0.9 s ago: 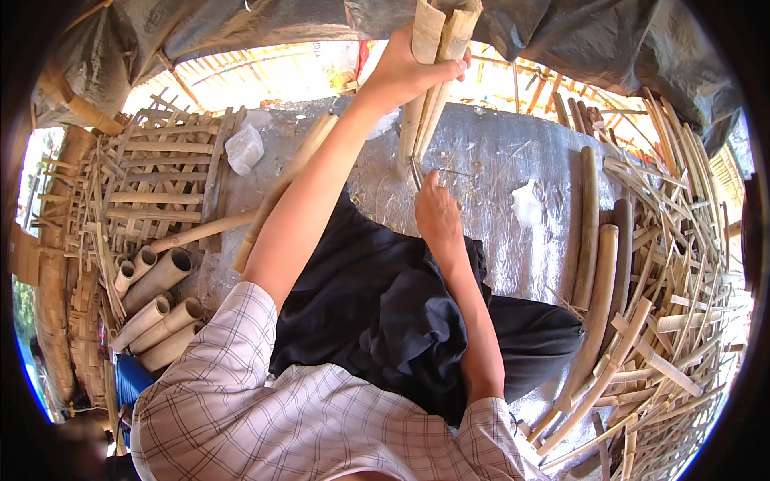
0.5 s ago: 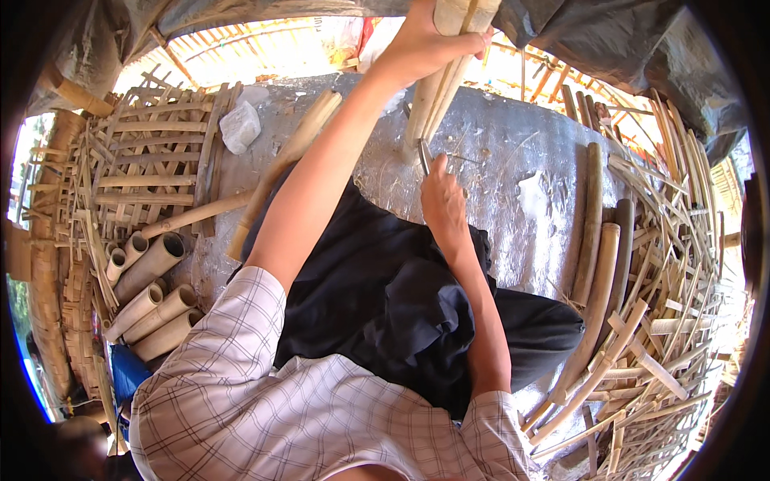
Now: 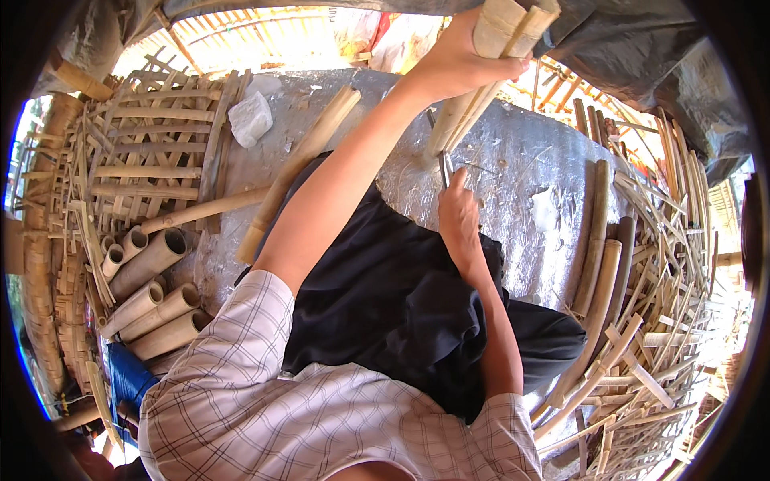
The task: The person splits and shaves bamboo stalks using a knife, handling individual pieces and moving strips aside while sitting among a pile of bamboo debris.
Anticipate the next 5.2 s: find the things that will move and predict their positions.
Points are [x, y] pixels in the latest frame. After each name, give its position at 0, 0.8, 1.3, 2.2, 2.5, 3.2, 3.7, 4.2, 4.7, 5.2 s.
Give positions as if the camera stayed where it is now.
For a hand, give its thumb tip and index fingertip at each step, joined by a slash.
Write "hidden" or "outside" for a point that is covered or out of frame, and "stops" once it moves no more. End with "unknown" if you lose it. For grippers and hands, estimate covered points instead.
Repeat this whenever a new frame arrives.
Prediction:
partly split bamboo stalk: [479, 84] [518, 113] [556, 130] [434, 67] [459, 83] [502, 89] [501, 76] [503, 77] [462, 67] [458, 79]
metal knife: [445, 172] [455, 186] [458, 193] [433, 169] [436, 178] [430, 187] [440, 183] [432, 181] [422, 175] [422, 177]
left hand: [521, 65]/[523, 40] [546, 131]/[570, 94] [564, 166]/[591, 128] [417, 93]/[392, 80] [437, 202]/[438, 196] [443, 200]/[444, 192] [452, 198]/[446, 196] [444, 198]/[438, 198] [436, 196]/[430, 193] [434, 196]/[426, 195]
right hand: [452, 192]/[460, 181] [461, 211]/[469, 195] [462, 216]/[473, 200] [431, 177]/[438, 185] [434, 179]/[436, 180] [438, 195]/[442, 189] [360, 208]/[352, 199] [242, 240]/[266, 217] [239, 216]/[261, 216] [254, 209]/[267, 195]

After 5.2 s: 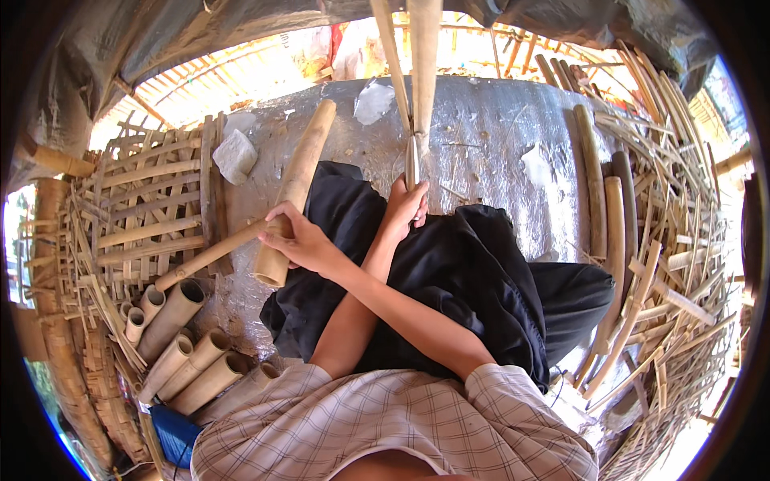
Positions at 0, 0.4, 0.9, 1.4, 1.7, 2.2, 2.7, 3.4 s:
partly split bamboo stalk: [421, 66] [378, 71] [396, 64] [415, 53] [422, 53] [468, 78] [436, 46] [442, 55]
metal knife: [413, 167] [405, 166] [404, 165] [397, 146] [383, 154] [388, 153] [393, 142] [400, 131]
short thick bamboo tube: [297, 186] [342, 178] [304, 171] [522, 58] [527, 80] [504, 134] [497, 131] [491, 137]
left hand: [429, 182]/[421, 184] [425, 179]/[417, 184] [422, 183]/[412, 188] [403, 164]/[397, 168] [382, 176]/[374, 174] [377, 176]/[373, 171] [382, 167]/[377, 164] [382, 148]/[373, 148]
right hand: [262, 237]/[270, 222] [337, 206]/[355, 187] [320, 252]/[316, 223] [541, 181]/[567, 136] [533, 191]/[547, 177] [497, 204]/[500, 189] [500, 210]/[500, 187] [494, 207]/[503, 188]

